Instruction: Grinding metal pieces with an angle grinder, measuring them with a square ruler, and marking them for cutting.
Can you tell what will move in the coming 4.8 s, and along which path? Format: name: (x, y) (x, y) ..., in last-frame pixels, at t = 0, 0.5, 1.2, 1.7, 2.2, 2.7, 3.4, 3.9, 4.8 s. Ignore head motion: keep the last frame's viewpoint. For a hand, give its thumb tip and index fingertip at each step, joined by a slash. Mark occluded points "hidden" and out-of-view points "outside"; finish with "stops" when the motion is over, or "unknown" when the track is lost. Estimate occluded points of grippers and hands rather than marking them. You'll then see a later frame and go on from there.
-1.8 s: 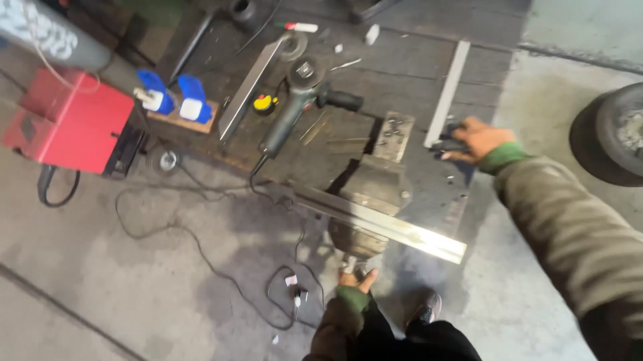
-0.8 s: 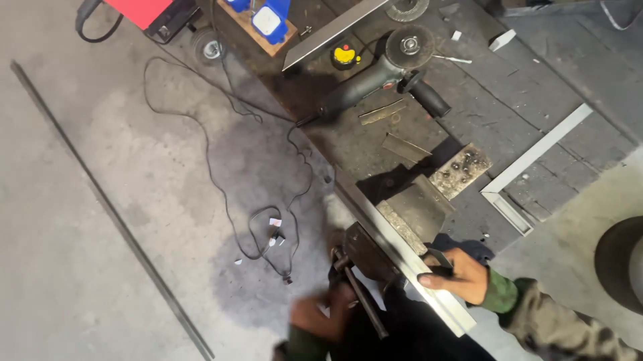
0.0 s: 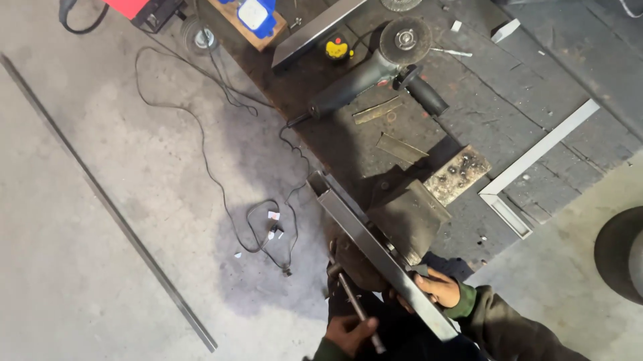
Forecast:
L-shaped metal square ruler: (526, 160) (526, 160) (526, 160) (526, 160) (526, 160) (536, 154) (584, 190) (627, 293) (477, 265)
broken saw blade piece: (419, 270) (424, 253) (430, 263) (565, 295) outside outside (552, 243) hidden hidden
steel bench vise handle: (359, 309) (343, 269) (329, 277) (357, 288) (368, 307) (366, 313) stops
left hand: (371, 319)/(363, 314) (318, 290)/(324, 299) (311, 274)/(343, 281) (384, 329)/(370, 330) (411, 349)/(401, 349) (506, 209)/(500, 195) (561, 258)/(539, 232) (454, 245)/(462, 224) (416, 316)/(403, 315)
right hand: (417, 278)/(399, 292) (423, 271)/(409, 289) (424, 269)/(410, 284) (550, 294)/(550, 317) outside (562, 350)/outside (526, 241)/(563, 243) outside (441, 356)/(467, 333)

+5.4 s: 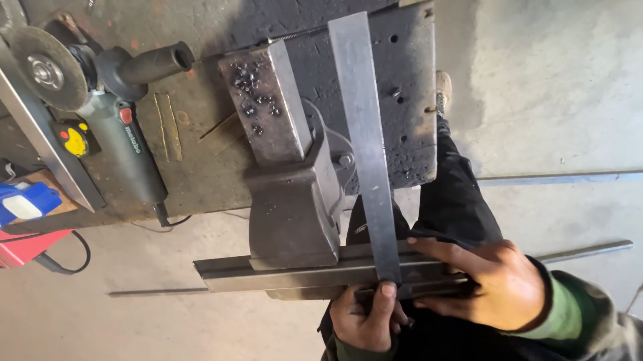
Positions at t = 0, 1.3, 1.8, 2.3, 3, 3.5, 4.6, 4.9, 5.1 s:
L-shaped metal square ruler: (372, 175) (422, 170) (421, 168) (408, 174) (407, 241) (413, 246) (408, 226) (413, 222) (415, 219)
broken saw blade piece: hidden hidden hidden (385, 317) outside (339, 340) (303, 289) (271, 327) (315, 322)
left hand: (386, 287)/(388, 298) (419, 286)/(420, 286) (413, 289)/(415, 298) (380, 328)/(387, 314) outside (340, 352)/(352, 341) (314, 252)/(341, 233) (314, 325)/(301, 319) (358, 324)/(354, 317)
right hand: (437, 305)/(418, 243) (438, 316)/(418, 253) (440, 310)/(428, 271) (426, 310)/(412, 268) (436, 301)/(427, 264) (435, 299)/(424, 267) (433, 285)/(410, 259) (433, 282)/(409, 257) (430, 282)/(411, 247)

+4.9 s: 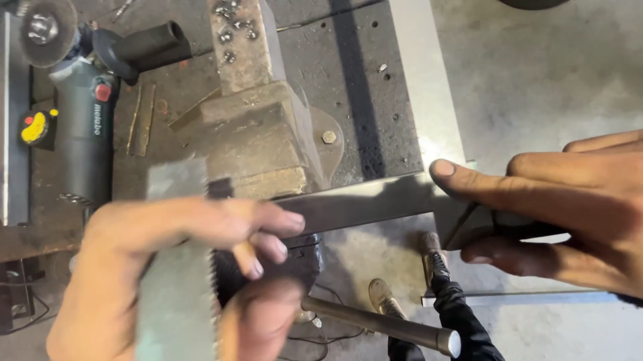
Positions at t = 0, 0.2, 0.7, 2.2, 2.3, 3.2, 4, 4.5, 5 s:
L-shaped metal square ruler: (430, 90) (433, 101) (444, 97) hidden hidden (412, 87) (430, 104) (432, 92) (416, 75)
broken saw blade piece: (179, 276) (268, 253) (239, 248) hidden hidden (272, 239) (208, 237) (292, 278) (376, 254)
left hand: (269, 327)/(242, 253) (356, 289)/(346, 229) (254, 224)/(260, 193) unknown
right hand: (485, 261)/(435, 184) (482, 269)/(436, 182) (482, 273)/(455, 184) unknown

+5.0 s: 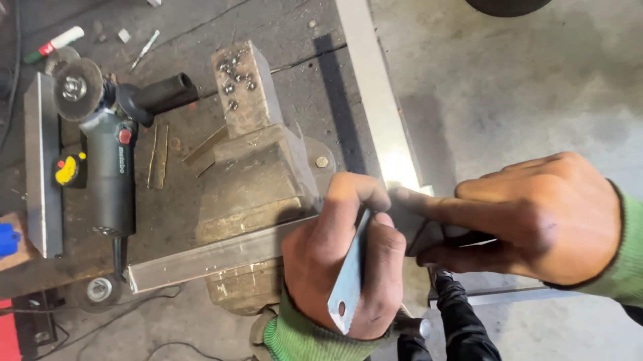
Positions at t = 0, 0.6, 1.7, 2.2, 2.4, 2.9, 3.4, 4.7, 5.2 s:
L-shaped metal square ruler: (383, 115) (381, 107) (380, 93) (379, 97) (381, 98) (381, 94) (387, 100) (383, 96) (383, 102)
broken saw blade piece: (352, 266) (392, 275) (367, 276) (401, 275) (411, 337) (402, 280) (398, 279) (400, 295) (407, 283)
left hand: (380, 222)/(384, 207) (403, 237)/(403, 220) (384, 237)/(384, 214) (408, 241)/(411, 223) (421, 300)/(428, 283) (417, 245)/(407, 224) (406, 247)/(407, 228) (408, 262)/(409, 245) (416, 246)/(415, 225)
right hand: (442, 266)/(425, 217) (441, 260)/(407, 200) (443, 259)/(406, 198) (433, 256)/(406, 197) (435, 256)/(401, 192) (434, 249)/(406, 196) (434, 247)/(408, 200) (439, 255)/(401, 190) (439, 254)/(401, 195)

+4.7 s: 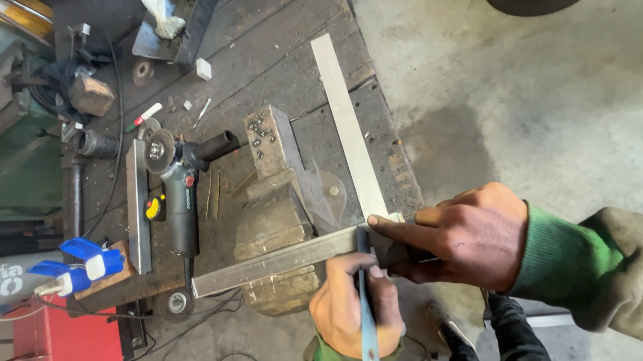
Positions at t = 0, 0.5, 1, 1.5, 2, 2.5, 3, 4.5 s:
square steel tube: (296, 257) (296, 257) (296, 257) (296, 257) (296, 257) (296, 257) (296, 257) (301, 270)
L-shaped metal square ruler: (355, 148) (354, 152) (353, 155) (351, 151) (350, 151) (348, 146) (371, 45) (298, 98)
broken saw blade piece: (366, 299) (368, 289) (316, 287) (357, 245) (360, 247) (344, 291) hidden (230, 237)
steel bench vise handle: (386, 331) (386, 331) (386, 331) (386, 331) (386, 331) (386, 331) (386, 331) (342, 332)
left hand: (374, 274)/(372, 261) (377, 262)/(373, 246) (319, 280)/(291, 240) (361, 266)/(345, 215) (365, 264)/(341, 215) (345, 321)/(316, 263) unknown
right hand: (412, 269)/(373, 218) (412, 268)/(374, 222) (405, 277)/(373, 225) (409, 272)/(376, 227) (407, 270)/(376, 225) (404, 274)/(374, 219) (380, 167)/(363, 115) (336, 332)/(340, 349)

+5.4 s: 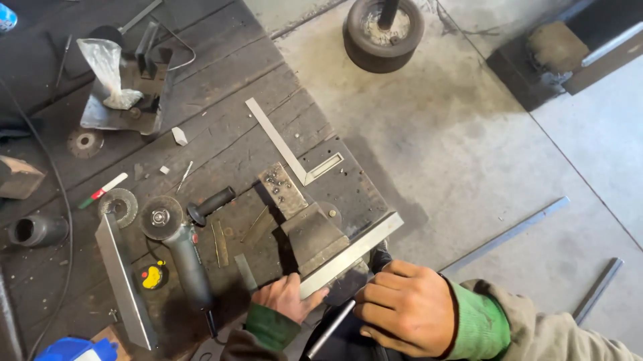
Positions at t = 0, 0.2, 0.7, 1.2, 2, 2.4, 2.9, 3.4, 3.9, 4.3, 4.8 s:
square steel tube: (340, 262) (342, 260) (340, 264) (357, 242) (400, 204) (395, 207) (374, 201) (361, 207) (355, 249) (354, 255) (346, 256)
left hand: (325, 291)/(293, 292) (323, 292)/(292, 293) (322, 291)/(291, 293) (334, 293)/(302, 279) (396, 267)/(384, 254) (409, 274)/(394, 249) (401, 252)/(351, 239) (377, 265)/(344, 242) (338, 290)/(315, 268) (326, 289)/(316, 262) (324, 290)/(312, 263)
right hand: (365, 329)/(360, 313) (368, 333)/(376, 322) (395, 349)/(415, 342) (367, 271)/(362, 242) (392, 245)/(394, 223) (403, 254)/(392, 237) (380, 239)/(363, 216) (361, 242)/(339, 219) (359, 250)/(355, 252) (365, 249)/(363, 252) outside/(333, 328)

